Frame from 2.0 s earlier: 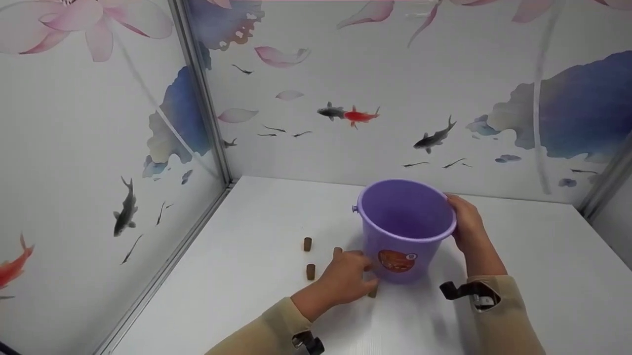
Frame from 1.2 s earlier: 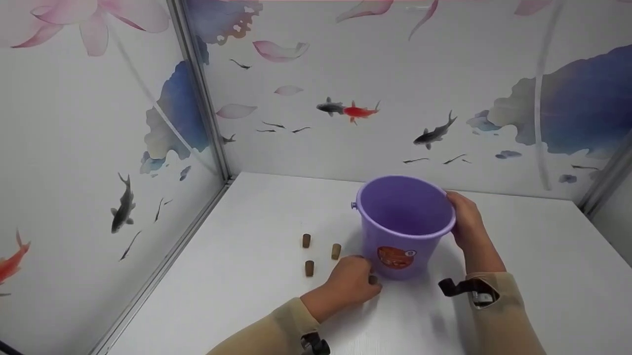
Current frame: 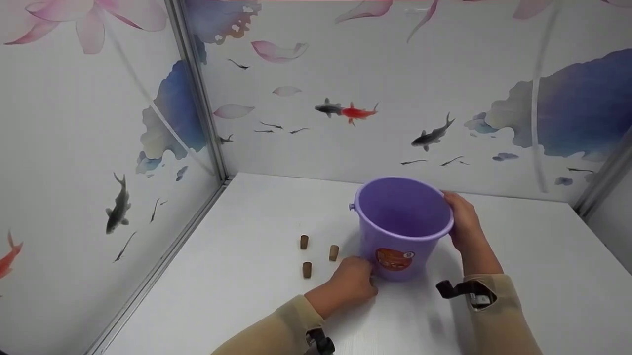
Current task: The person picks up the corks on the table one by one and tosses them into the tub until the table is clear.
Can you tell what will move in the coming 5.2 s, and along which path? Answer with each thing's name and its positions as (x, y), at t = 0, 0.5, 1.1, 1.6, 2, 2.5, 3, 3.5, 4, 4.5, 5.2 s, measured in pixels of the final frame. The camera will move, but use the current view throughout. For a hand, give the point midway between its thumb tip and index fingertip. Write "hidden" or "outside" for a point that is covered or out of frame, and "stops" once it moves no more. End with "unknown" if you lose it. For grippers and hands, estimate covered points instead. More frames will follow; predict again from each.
small brown cork: (373, 281) (373, 281) (370, 269) (370, 258) (367, 248) (361, 232) (365, 219) (371, 210) (377, 207) (383, 200) (391, 191)
left hand: (370, 284) (371, 285) (374, 272) (374, 262) (373, 251) (371, 233) (377, 218) (380, 211) (387, 209) (391, 203) (400, 194)

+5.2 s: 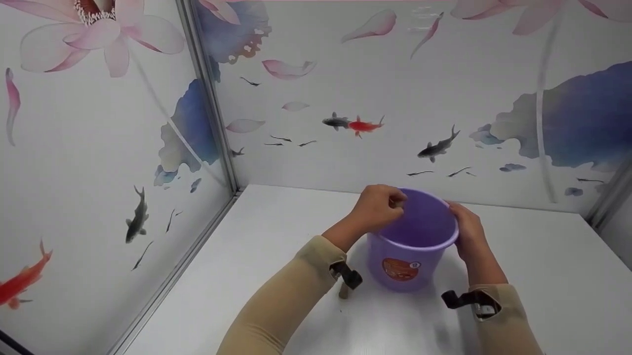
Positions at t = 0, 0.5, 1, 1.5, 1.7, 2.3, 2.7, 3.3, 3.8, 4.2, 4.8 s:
small brown cork: (396, 202) (406, 201) (412, 198) (416, 195) (416, 194) (414, 197) (413, 199) (409, 234) hidden hidden hidden
left hand: (406, 205) (416, 204) (422, 201) (425, 197) (425, 194) (422, 197) (421, 198) (418, 203) (415, 203) (414, 205) (391, 200)

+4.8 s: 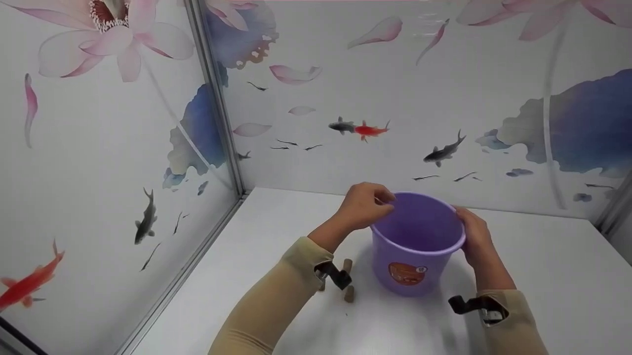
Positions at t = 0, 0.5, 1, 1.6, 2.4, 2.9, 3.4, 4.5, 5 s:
left hand: (397, 205) (374, 201) (361, 206) (350, 214) (336, 224) (330, 235) (330, 238) (328, 246) (328, 251)

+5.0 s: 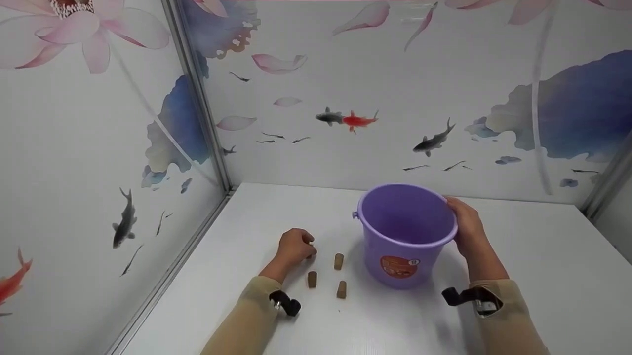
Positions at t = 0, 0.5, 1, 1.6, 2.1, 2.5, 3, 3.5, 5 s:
small brown cork: (309, 253) (310, 252) (310, 251) (311, 250) (310, 250) (310, 249) (311, 247) (314, 241) (313, 216)
left hand: (319, 246) (319, 249) (319, 250) (319, 250) (318, 250) (318, 249) (320, 246) (322, 241) (321, 217)

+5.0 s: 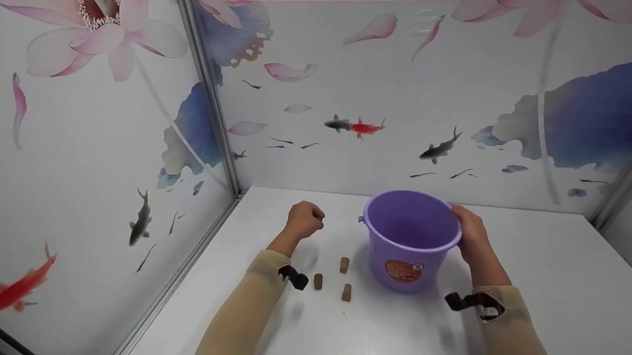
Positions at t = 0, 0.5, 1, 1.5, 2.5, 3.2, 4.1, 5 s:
small brown cork: (320, 220) (323, 215) (327, 212) (330, 210) (338, 205) (342, 200) (354, 193) (367, 188)
left hand: (328, 221) (330, 215) (335, 213) (337, 210) (342, 209) (349, 204) (361, 194) (374, 189)

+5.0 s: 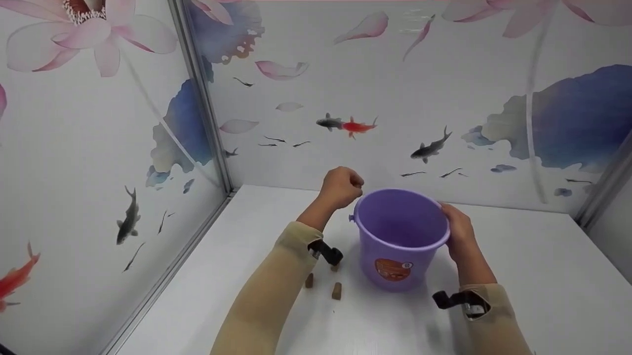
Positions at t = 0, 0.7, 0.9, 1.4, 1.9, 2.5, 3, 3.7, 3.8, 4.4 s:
small brown cork: (357, 187) (362, 191) (365, 191) (374, 193) (382, 197) (392, 199) (394, 198) (400, 201) (400, 202) hidden
left hand: (364, 188) (368, 192) (373, 191) (379, 197) (388, 197) (397, 200) (400, 199) (407, 202) (406, 204) (402, 204)

